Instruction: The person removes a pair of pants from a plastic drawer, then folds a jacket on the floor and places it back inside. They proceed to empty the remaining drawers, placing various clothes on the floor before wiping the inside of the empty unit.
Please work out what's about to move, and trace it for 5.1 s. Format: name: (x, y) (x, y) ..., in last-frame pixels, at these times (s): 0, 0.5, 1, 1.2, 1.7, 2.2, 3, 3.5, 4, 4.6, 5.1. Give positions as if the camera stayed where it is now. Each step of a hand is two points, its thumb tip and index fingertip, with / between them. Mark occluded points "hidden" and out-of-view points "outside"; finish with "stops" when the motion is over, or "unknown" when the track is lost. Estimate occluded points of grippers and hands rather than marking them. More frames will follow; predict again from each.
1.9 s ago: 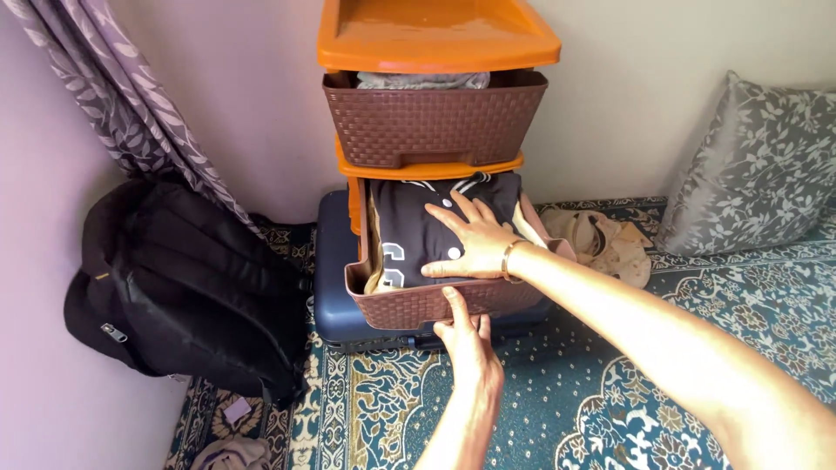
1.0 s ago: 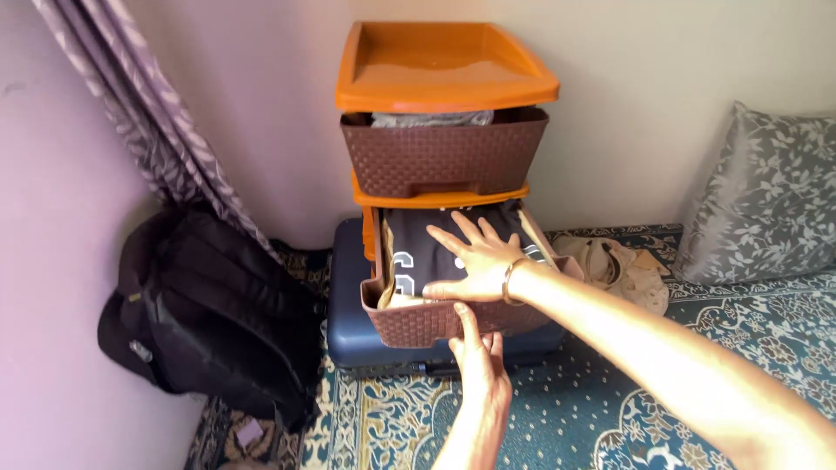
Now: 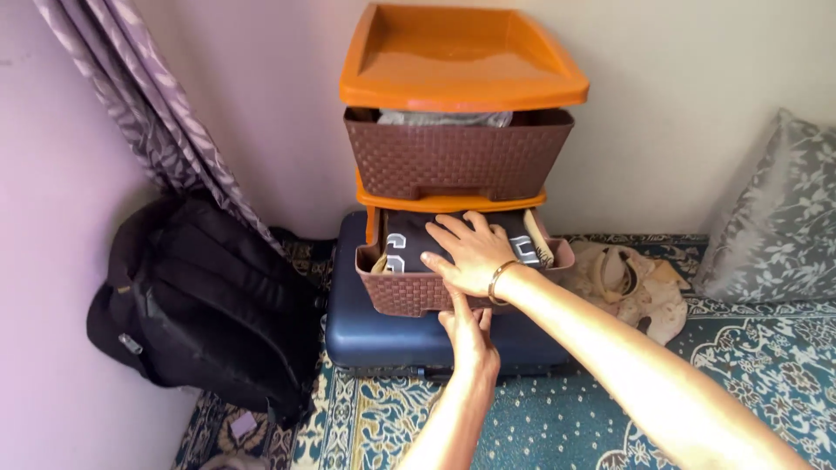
brown woven plastic drawer: (455, 287) (454, 291) (451, 275) (448, 257) (436, 253) (428, 269) hidden hidden hidden hidden hidden
brown woven plastic drawer: (457, 158) (457, 158) (457, 158) (457, 158) (457, 158) (490, 223) (507, 374) (508, 392) (536, 368) (631, 332) (505, 308)
black and pale blue clothes: (444, 119) (444, 119) (444, 119) (444, 119) (444, 119) (444, 119) (444, 119) (606, 86) (779, 307) outside (765, 462)
left hand: (448, 284)/(459, 290) (451, 284)/(462, 277) (442, 263)/(454, 261) (442, 251)/(451, 246) (433, 239)/(437, 264) (418, 298)/(427, 298) (423, 332)/(424, 306) (421, 336)/(421, 312) (437, 333)/(411, 290) (488, 342)/(477, 305) (430, 344)/(440, 341)
right hand: (428, 259)/(430, 223) (431, 280)/(452, 237) (430, 270)/(446, 232) (426, 253)/(443, 220) (478, 229)/(475, 219) (477, 234)/(474, 236) (453, 276)/(449, 186) (727, 10)/(712, 17) outside (754, 439)/(741, 422) outside

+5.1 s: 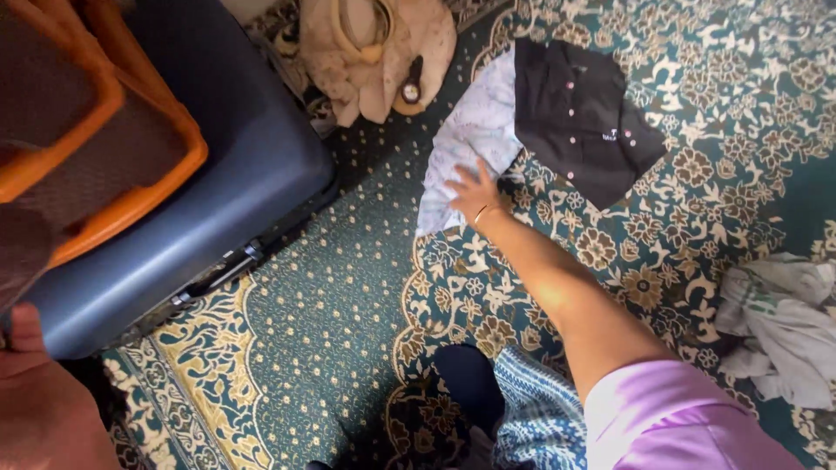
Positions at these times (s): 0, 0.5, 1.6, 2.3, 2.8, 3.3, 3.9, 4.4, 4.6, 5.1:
black and pale blue clothes: (529, 131) (516, 135) (459, 181) stops
pink and dark gray clothes: hidden hidden hidden hidden outside (377, 460) stops
left hand: outside/(7, 342) outside/(23, 308) outside outside outside unknown
right hand: (460, 206)/(455, 202) (492, 189)/(507, 165) unknown

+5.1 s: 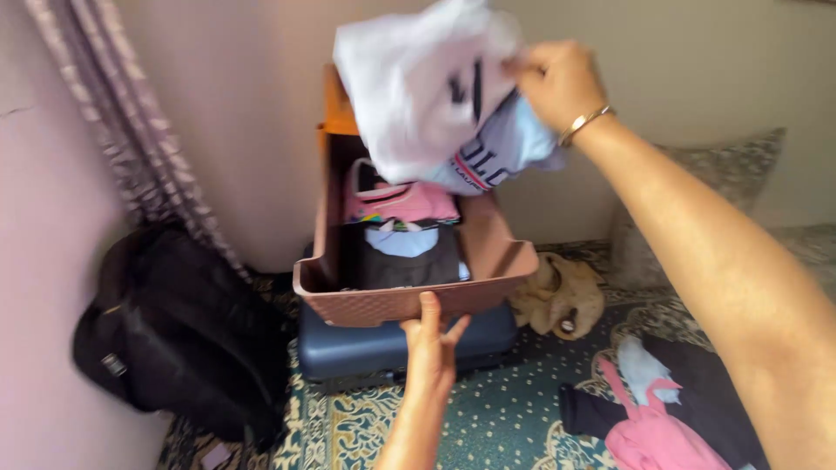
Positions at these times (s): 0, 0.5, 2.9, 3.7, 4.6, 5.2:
brown woven plastic drawer: (411, 274) (402, 252) (398, 250) (343, 293) (370, 242) (395, 243)
white and light blue T-shirts: (444, 98) (715, 299) (554, 359) stops
pink, black and blue printed clothes: (405, 228) (405, 228) (664, 329) (596, 331) stops
white and purple rag: outside outside outside outside (101, 390) (415, 294)
left hand: (426, 295)/(414, 291) (391, 275)/(400, 253) (384, 283)/(379, 263) (335, 376)/(316, 361) (36, 388)/(102, 377) (294, 322)/(269, 319)
right hand: (521, 70)/(528, 75) (794, 199)/(793, 199) (685, 235)/(686, 230) (354, 321)/(331, 286) (332, 331)/(329, 257) (377, 287)/(380, 243)

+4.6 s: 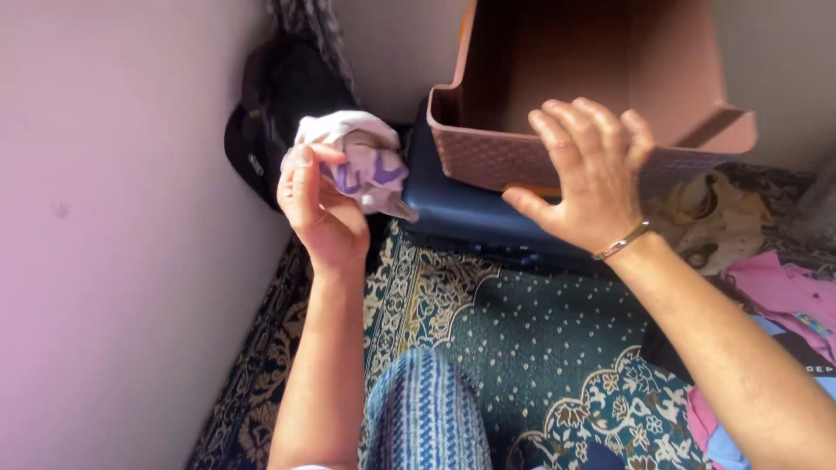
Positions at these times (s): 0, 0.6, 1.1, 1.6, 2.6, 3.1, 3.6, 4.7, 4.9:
brown woven plastic drawer: (588, 111) (605, 125) (578, 106) (586, 106) (598, 118) (580, 104) (574, 106) (574, 101) (558, 102)
white and purple rag: (355, 159) (629, 181) (649, 138) (591, 114) (549, 96) (568, 99) (529, 111) (643, 88) (581, 60)
left hand: (300, 151)/(336, 161) (481, 172)/(454, 165) (529, 140)/(526, 158) (532, 148)/(528, 151) (529, 163)/(534, 163) (501, 144)/(518, 147) (503, 147)/(505, 147) (527, 147)/(515, 146) (522, 147)/(517, 148)
right hand: (507, 195)/(538, 115) (564, 169)/(587, 122) (630, 111)/(660, 54) unknown

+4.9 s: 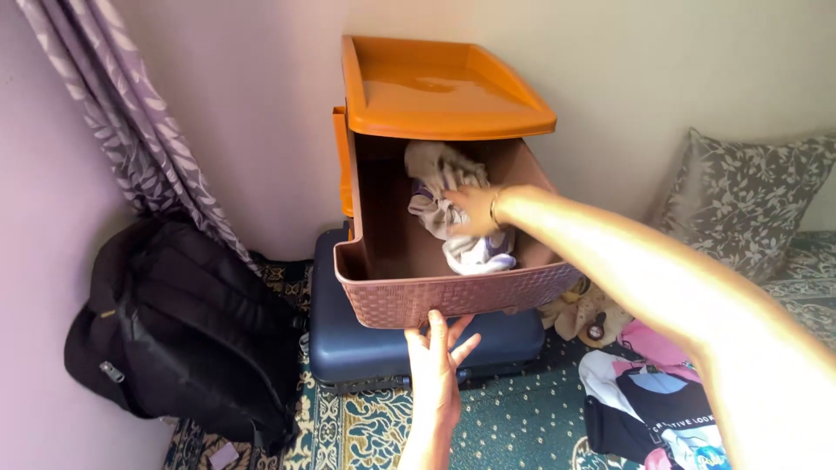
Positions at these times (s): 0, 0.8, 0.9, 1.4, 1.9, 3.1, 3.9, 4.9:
brown woven plastic drawer: (451, 255) (480, 288) (484, 281) (465, 263) (478, 231) (448, 248) (482, 212) (465, 256)
white and purple rag: (457, 211) (473, 206) (478, 180) (521, 308) (527, 282) (460, 239) (529, 233) (520, 260)
left hand: (433, 314)/(423, 302) (443, 321)/(435, 309) (445, 322)/(437, 308) (442, 329)/(434, 317) (400, 405)/(392, 408) (358, 400)/(343, 407) (436, 340)/(424, 337) (309, 139)/(303, 137)
right hand: (445, 235)/(446, 183) (471, 165)/(460, 169) (486, 144)/(472, 148) (496, 322)/(468, 270) (504, 288)/(486, 243) (462, 246)/(455, 234) (524, 240)/(487, 214) (464, 151)/(430, 102)

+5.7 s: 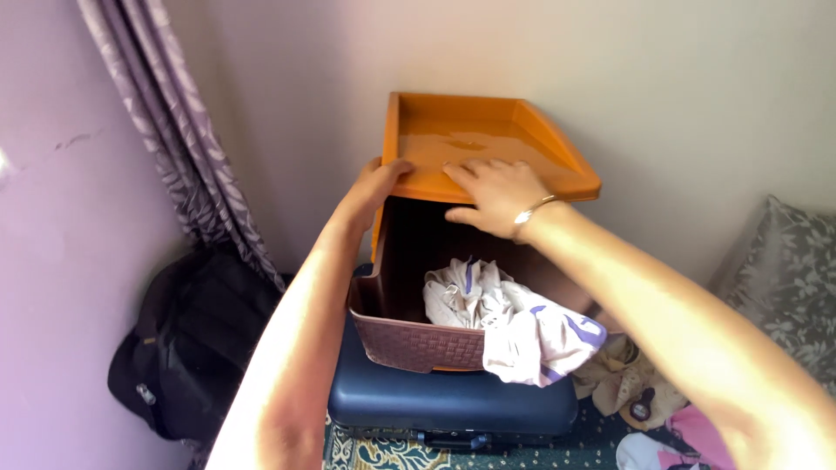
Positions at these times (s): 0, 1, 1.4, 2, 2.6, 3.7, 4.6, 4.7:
brown woven plastic drawer: (470, 300) (470, 300) (470, 300) (470, 300) (491, 290) (481, 297) (474, 291) (474, 291)
white and purple rag: (512, 322) (512, 322) (512, 322) (512, 322) (508, 301) (502, 294) (498, 300) (498, 300)
orange plastic drawer unit top: (481, 148) (485, 148) (487, 144) (481, 143) (488, 146) (503, 159) (486, 147) (474, 150)
left hand: (409, 160)/(403, 161) (400, 147)/(404, 158) (399, 146)/(402, 156) (393, 145)/(397, 156) (393, 155)/(396, 161) (526, 232)/(552, 173) (510, 208)/(524, 163) (498, 166)/(491, 132)
right hand: (462, 205)/(461, 159) (587, 168)/(577, 158) (592, 166)/(586, 152) (575, 167)/(587, 157) (555, 338)/(507, 291) (543, 327)/(511, 296) (547, 138)/(556, 116) (538, 137)/(541, 122)

